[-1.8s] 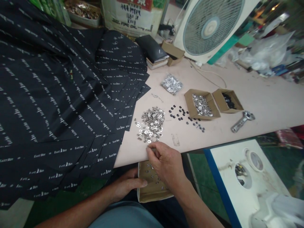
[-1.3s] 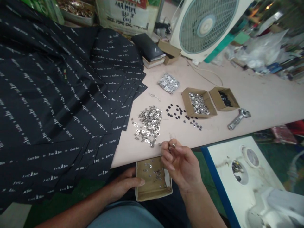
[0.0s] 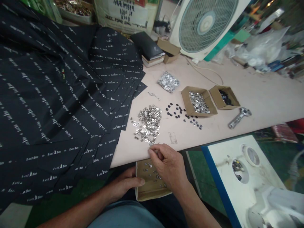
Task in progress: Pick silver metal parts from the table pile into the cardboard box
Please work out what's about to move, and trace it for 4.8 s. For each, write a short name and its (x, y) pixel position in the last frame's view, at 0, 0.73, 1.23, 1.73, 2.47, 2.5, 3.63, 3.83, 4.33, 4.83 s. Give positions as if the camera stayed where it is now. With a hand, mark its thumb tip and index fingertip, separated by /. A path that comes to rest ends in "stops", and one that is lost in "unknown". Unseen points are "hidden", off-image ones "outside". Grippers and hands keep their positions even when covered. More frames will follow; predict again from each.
right hand: (152, 151)/(150, 153) (156, 145)/(152, 141) (159, 147)/(157, 143) (157, 145)/(155, 143) unknown

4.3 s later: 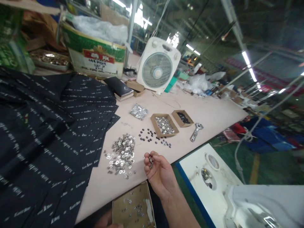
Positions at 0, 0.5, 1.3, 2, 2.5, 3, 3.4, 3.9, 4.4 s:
shallow cardboard box: (133, 210) (134, 212) (131, 217) stops
left hand: (122, 221)/(134, 201) outside/(132, 208) (119, 227)/(130, 204) (120, 225)/(130, 202) (120, 225)/(131, 202) (120, 226)/(130, 205) (120, 225)/(130, 204) stops
right hand: (152, 156)/(153, 154) (170, 110)/(169, 115) (127, 177)/(125, 177) (131, 179)/(130, 177) (132, 183)/(130, 186) (137, 174)/(133, 173) (134, 176)/(132, 175) (126, 181)/(123, 177) (123, 185)/(118, 182)

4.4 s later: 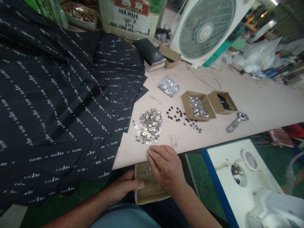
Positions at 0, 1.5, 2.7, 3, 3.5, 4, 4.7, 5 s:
right hand: (149, 156)/(145, 152) (153, 145)/(151, 146) (152, 143)/(151, 147) (173, 138)/(172, 140) (166, 134)/(167, 141) (156, 142)/(157, 146) (159, 137)/(156, 135) (159, 137)/(156, 136)

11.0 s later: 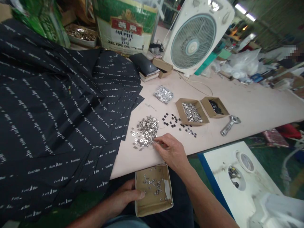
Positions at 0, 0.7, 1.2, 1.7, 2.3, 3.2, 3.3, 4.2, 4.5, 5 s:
right hand: (156, 144)/(154, 142) (157, 149)/(154, 146) (157, 169)/(153, 171) (157, 138)/(155, 138) (161, 139)/(157, 138) (172, 134)/(171, 136) (172, 133)/(170, 136) (156, 139)/(155, 139) (159, 141)/(157, 139) (158, 142)/(157, 143)

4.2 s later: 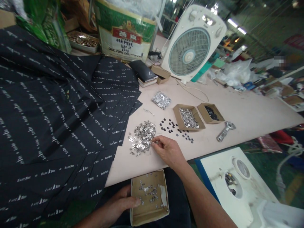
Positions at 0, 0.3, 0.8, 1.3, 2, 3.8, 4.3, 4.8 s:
right hand: (153, 144)/(152, 144) (156, 147)/(154, 145) (155, 147)/(154, 148) (165, 142)/(164, 143) (154, 146)/(152, 146) (157, 152)/(154, 153) (195, 116)/(192, 115) (163, 145)/(156, 140)

